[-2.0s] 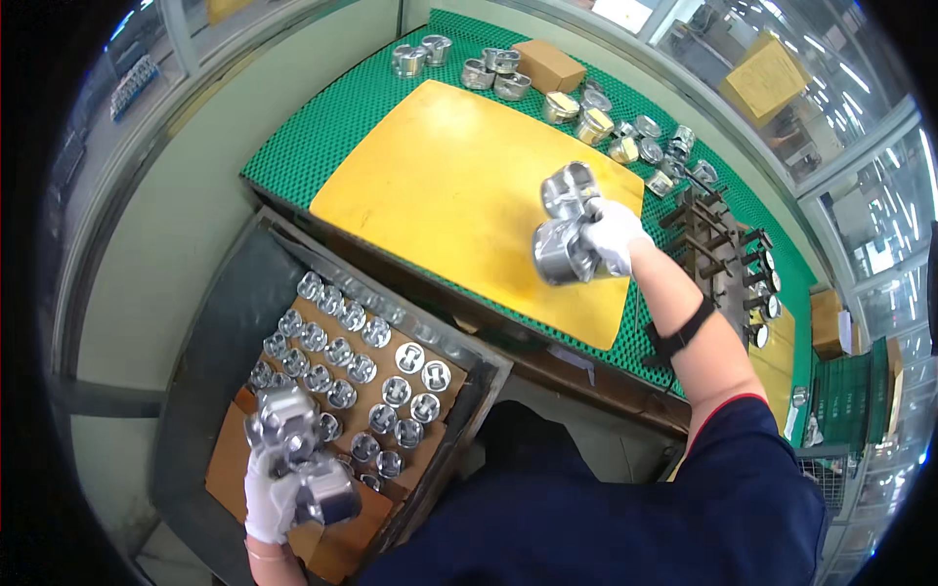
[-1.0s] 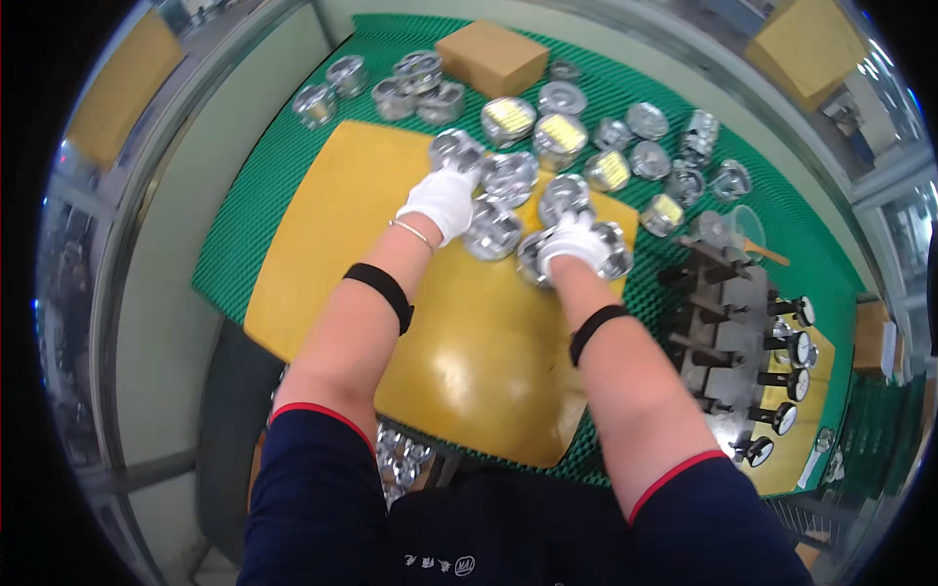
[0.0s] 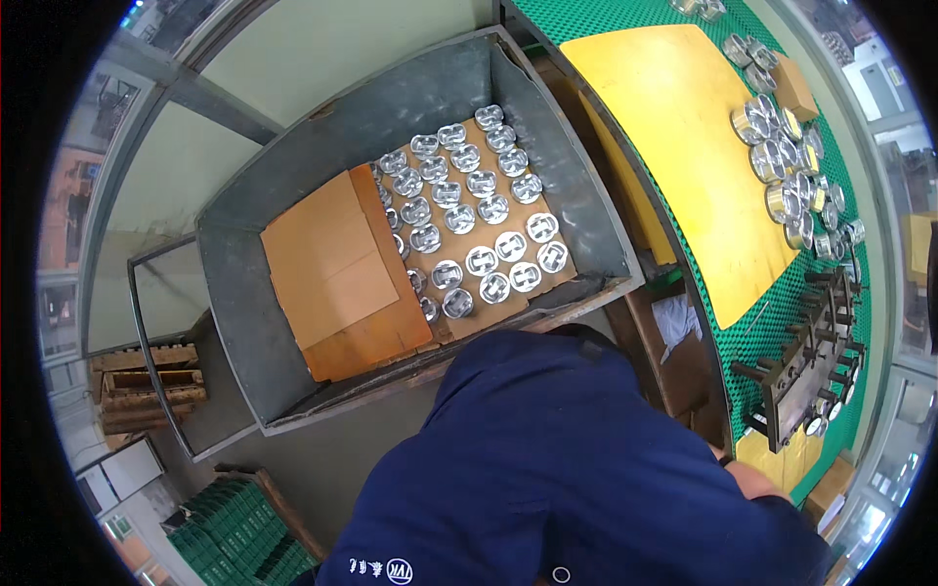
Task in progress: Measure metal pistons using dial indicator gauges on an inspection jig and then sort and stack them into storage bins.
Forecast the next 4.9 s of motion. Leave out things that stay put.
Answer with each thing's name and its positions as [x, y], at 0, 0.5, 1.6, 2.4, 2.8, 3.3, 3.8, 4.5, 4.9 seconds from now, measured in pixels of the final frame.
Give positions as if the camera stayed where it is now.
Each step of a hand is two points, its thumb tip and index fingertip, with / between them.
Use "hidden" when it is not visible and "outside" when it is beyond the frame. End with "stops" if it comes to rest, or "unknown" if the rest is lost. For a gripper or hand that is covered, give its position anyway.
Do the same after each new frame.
left hand: [380, 473]/[371, 465] [384, 468]/[374, 459] [381, 410]/[369, 404] outside [322, 2]/outside unknown
right hand: [653, 437]/[654, 432] [658, 424]/[658, 418] [670, 368]/[670, 361] [357, 500]/[368, 482] [297, 285]/[316, 314] [325, 413]/[360, 389] [309, 410]/[315, 384] [664, 65]/[635, 68] [718, 108]/[698, 124]

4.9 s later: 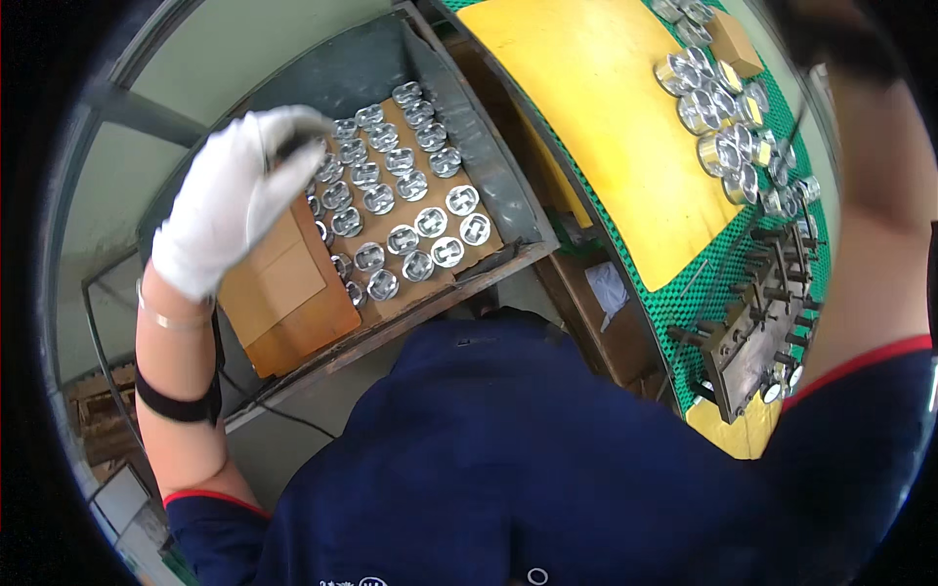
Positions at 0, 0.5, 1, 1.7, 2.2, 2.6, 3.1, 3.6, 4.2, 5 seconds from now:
bunch of four silver pistons: [393, 261] [393, 261] [393, 261] [393, 261] [397, 263] [396, 266] [393, 268] [393, 267] [385, 262] [281, 240]
bunch of four silver pistons: [454, 226] [454, 226] [454, 226] [454, 226] [453, 221] [456, 226] [460, 229] [461, 230] [458, 225] [467, 159]
right hand: [594, 33]/[577, 56] [469, 215]/[470, 213] [414, 146]/[424, 143] [454, 213]/[442, 201] [460, 250]/[453, 222] [454, 251]/[445, 231] [453, 259]/[455, 238] [458, 255]/[456, 238] [452, 247]/[454, 228] [469, 199]/[485, 142]

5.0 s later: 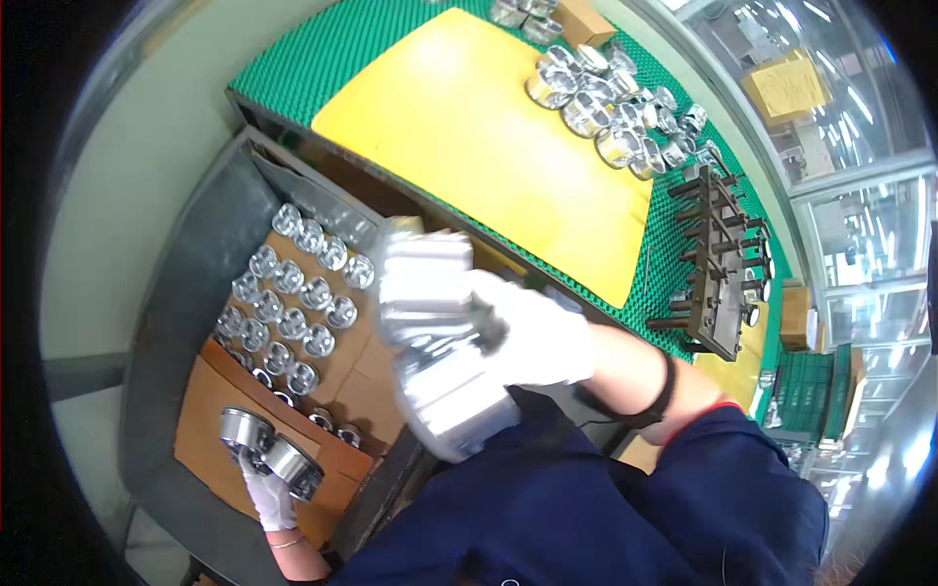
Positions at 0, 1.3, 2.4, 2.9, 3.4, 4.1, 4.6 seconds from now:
bunch of four silver pistons: [271, 453] [547, 137] hidden hidden hidden hidden hidden
bunch of four silver pistons: [440, 337] [599, 209] hidden hidden hidden hidden hidden
bunch of four silver pistons: [297, 354] [297, 354] [297, 354] [297, 353] [300, 356] [301, 356] [324, 369]
left hand: [275, 458]/[250, 431] [534, 178]/[547, 130] [319, 360]/[288, 346] [318, 351]/[295, 335] [324, 356]/[301, 346] [325, 357]/[305, 346] [336, 384]/[338, 362]
right hand: [463, 371]/[431, 293] [590, 210]/[615, 183] [350, 301]/[327, 280] [337, 313]/[321, 292] [345, 309]/[332, 302] stops

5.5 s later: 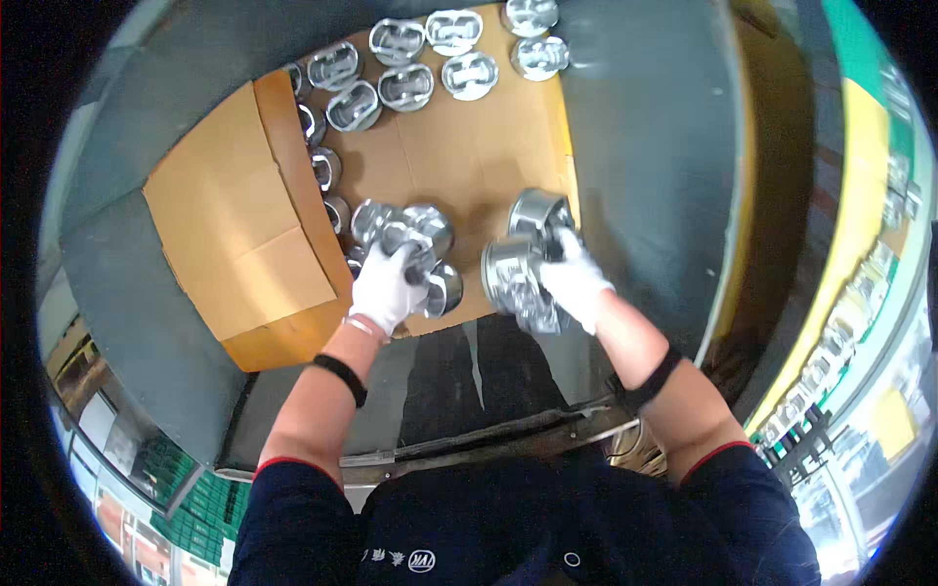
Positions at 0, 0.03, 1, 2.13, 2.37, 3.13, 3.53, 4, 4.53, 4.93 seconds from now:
bunch of four silver pistons: [406, 256] [398, 263] [620, 434] hidden hidden hidden hidden hidden hidden hidden
bunch of four silver pistons: [528, 261] [527, 271] [884, 168] hidden hidden hidden hidden hidden hidden hidden
brown board with cardboard sheet: [246, 227] [246, 227] [246, 227] [246, 227] [246, 227] [243, 249] [258, 239] [244, 267] [238, 365] [746, 426]
left hand: [421, 289]/[414, 245] [419, 293]/[409, 249] [581, 495]/[650, 456] [781, 310]/[827, 245] [349, 396]/[317, 359] [223, 334]/[210, 324] [223, 300]/[222, 307] [220, 345]/[225, 343] [194, 455]/[199, 436] [280, 544]/[285, 492]
right hand: [527, 262]/[544, 230] [532, 275]/[547, 241] [894, 160]/[898, 160] unknown

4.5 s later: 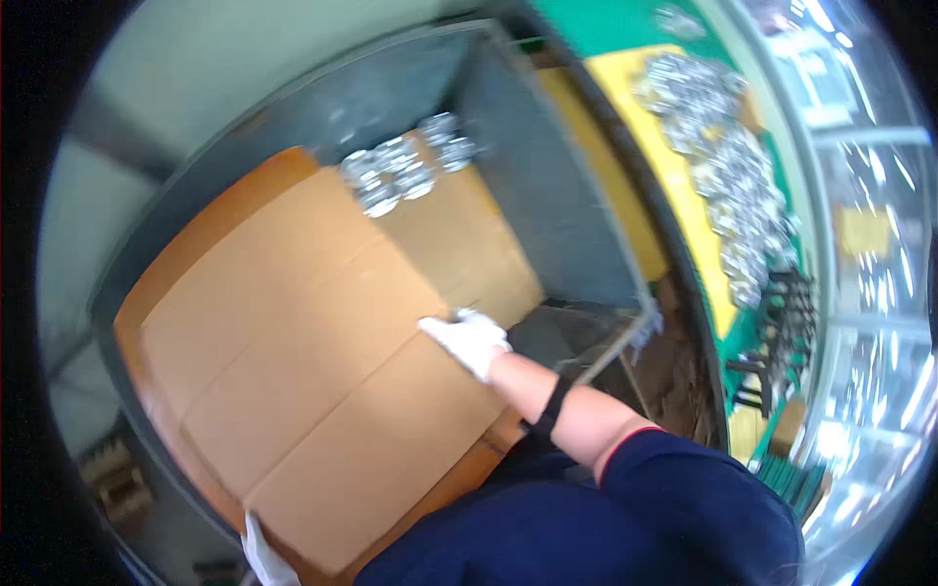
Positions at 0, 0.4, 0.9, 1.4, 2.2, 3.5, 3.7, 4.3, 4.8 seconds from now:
brown board with cardboard sheet: [308, 366] [543, 179] [660, 177] [703, 180] stops
bunch of four silver pistons: hidden hidden hidden hidden [395, 370] [374, 368] stops
bunch of four silver pistons: hidden hidden hidden hidden [320, 304] [320, 304] [321, 302] [327, 312] [356, 298]
left hand: [247, 509]/[252, 500] [366, 428]/[368, 398] [653, 210]/[642, 218] [708, 277]/[705, 280] [467, 353]/[455, 357] [385, 388]/[383, 360] [390, 390]/[385, 362] [395, 365]/[389, 351] [399, 377]/[390, 361]
right hand: [425, 322]/[452, 321] [700, 200]/[685, 203] [755, 182]/[753, 192] [860, 172]/[854, 152] [743, 168]/[718, 114] [344, 308]/[311, 312] [346, 296]/[307, 306] [350, 316]/[335, 319] [371, 305]/[362, 298]

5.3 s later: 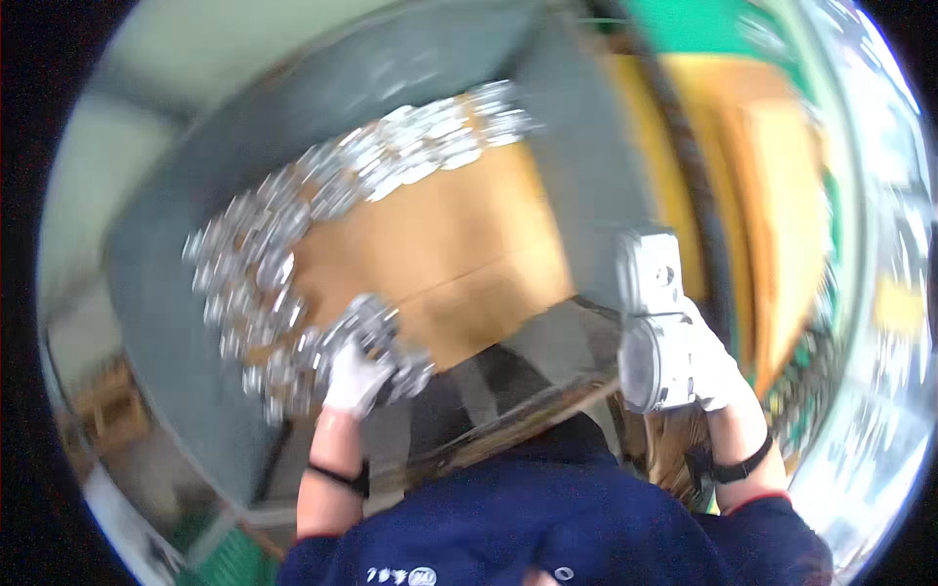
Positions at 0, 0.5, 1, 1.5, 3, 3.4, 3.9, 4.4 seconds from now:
bunch of four silver pistons: [366, 352] [623, 325] [808, 164] [803, 191] hidden hidden hidden hidden
bunch of four silver pistons: [655, 322] [834, 298] [815, 268] [815, 271] hidden hidden hidden hidden
bunch of four silver pistons: [685, 368] [685, 368] [685, 368] [685, 368] [685, 368] [385, 141] [382, 144] [391, 187]
bunch of four silver pistons: [457, 127] [457, 127] [457, 127] [457, 127] [457, 127] [469, 125] [470, 133] [482, 165]
left hand: [400, 362]/[369, 325] [544, 336]/[541, 250] [818, 201]/[819, 179] [809, 214]/[822, 186] [394, 170]/[373, 142] [392, 172]/[383, 139] [383, 170]/[378, 156] [388, 207]/[397, 192]
right hand: [657, 325]/[635, 308] [827, 288]/[830, 271] [805, 261]/[805, 255] [802, 262]/[806, 258] [472, 152]/[474, 102] [470, 143]/[462, 116] [469, 151]/[465, 138] [490, 176]/[477, 169]

